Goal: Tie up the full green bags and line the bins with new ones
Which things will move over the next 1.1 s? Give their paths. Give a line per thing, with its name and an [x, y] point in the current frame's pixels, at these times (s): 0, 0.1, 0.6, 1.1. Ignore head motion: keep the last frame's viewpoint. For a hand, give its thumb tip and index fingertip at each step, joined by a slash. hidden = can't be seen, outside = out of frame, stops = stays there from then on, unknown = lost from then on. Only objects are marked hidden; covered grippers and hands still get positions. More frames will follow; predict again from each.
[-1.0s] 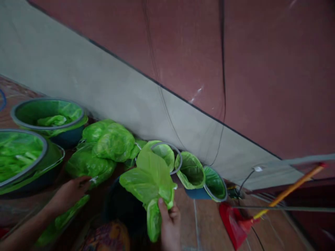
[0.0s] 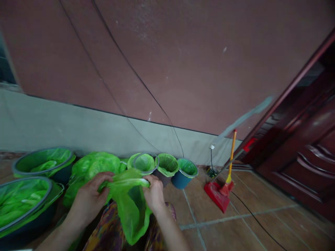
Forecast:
green plastic bin liner: [131, 202] [132, 201] [139, 181] [152, 186]
left hand: [108, 186]/[111, 182] [104, 182]/[107, 179] [98, 178]/[99, 172] [115, 185]/[118, 178]
right hand: [147, 187]/[140, 179] [155, 186]/[147, 177] [184, 181]/[181, 174] [185, 195]/[183, 183]

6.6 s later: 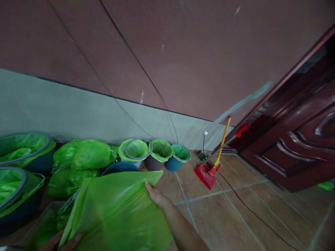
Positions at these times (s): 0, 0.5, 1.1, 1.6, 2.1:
green plastic bin liner: hidden [124, 214] [157, 203] [162, 205] [163, 206]

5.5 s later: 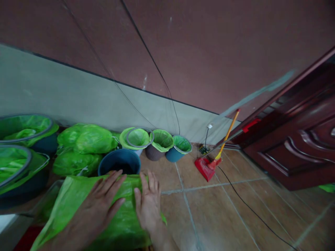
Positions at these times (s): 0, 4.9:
green plastic bin liner: [99, 211] [120, 158]
right hand: [139, 190]/[143, 174] [137, 153]/[137, 153]

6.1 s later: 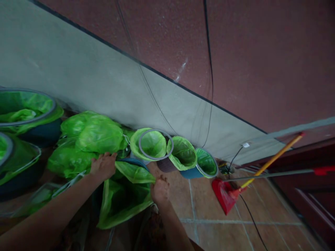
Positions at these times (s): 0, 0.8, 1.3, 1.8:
left hand: [113, 163]/[115, 158] [116, 157]/[111, 165] [114, 167]/[113, 154] [119, 166]/[121, 158]
right hand: [154, 185]/[155, 175] [151, 179]/[148, 182] [152, 179]/[154, 172] [150, 172]/[147, 171]

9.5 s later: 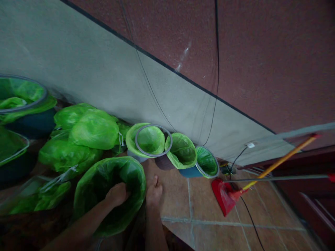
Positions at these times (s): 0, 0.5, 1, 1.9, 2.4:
green plastic bin liner: [110, 195] [108, 196] [108, 198] [109, 199] [105, 200]
dark blue round bin: [110, 197] [108, 198] [108, 200] [109, 202] [105, 202]
left hand: [128, 189]/[124, 190] [131, 177]/[128, 180] [124, 174]/[123, 179] [112, 165]/[113, 162] unknown
right hand: [156, 177]/[152, 176] [141, 168]/[138, 165] [142, 169]/[141, 164] unknown

